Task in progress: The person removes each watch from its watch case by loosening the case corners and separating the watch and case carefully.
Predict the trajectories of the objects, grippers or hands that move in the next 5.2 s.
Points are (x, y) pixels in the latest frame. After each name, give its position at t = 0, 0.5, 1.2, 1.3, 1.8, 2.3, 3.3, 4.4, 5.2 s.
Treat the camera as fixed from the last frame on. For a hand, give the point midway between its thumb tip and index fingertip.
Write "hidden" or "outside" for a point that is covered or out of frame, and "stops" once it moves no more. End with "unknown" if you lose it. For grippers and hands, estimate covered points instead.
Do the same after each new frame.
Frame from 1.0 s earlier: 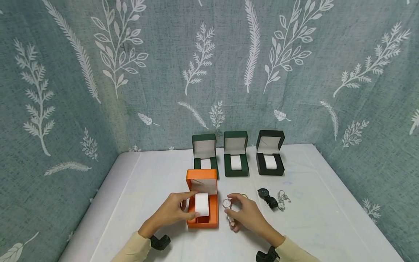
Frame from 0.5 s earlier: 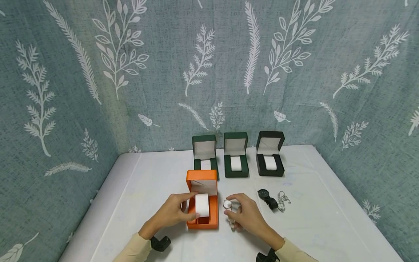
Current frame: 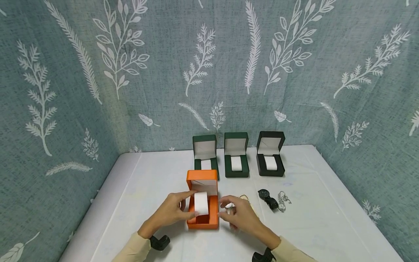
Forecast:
orange watch box: (202, 201) (202, 201) (202, 201) (202, 201) (202, 201) (202, 201) (202, 201) (203, 200) (186, 186)
white watch cushion: (201, 204) (203, 205) (203, 206) (203, 205) (202, 206) (203, 206) (203, 210) (203, 210) (188, 197)
left hand: (194, 201) (195, 203) (196, 203) (196, 203) (196, 204) (197, 203) (197, 209) (186, 206) (171, 196)
right hand: (212, 208) (208, 212) (208, 212) (208, 212) (208, 212) (208, 212) (208, 212) (209, 213) (195, 197)

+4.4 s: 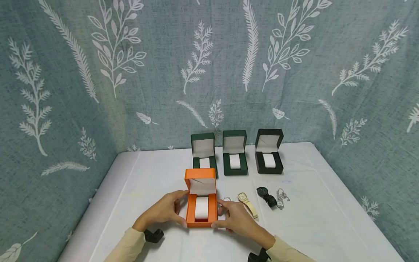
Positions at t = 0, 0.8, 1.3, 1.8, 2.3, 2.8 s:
orange watch box: (201, 199) (185, 185) (169, 174) (166, 169) (166, 165) (167, 163)
white watch cushion: (202, 208) (187, 195) (170, 184) (167, 178) (167, 174) (168, 172)
left hand: (184, 205) (169, 194) (154, 184) (151, 178) (152, 174) (154, 172)
right hand: (208, 211) (193, 196) (176, 184) (172, 178) stops

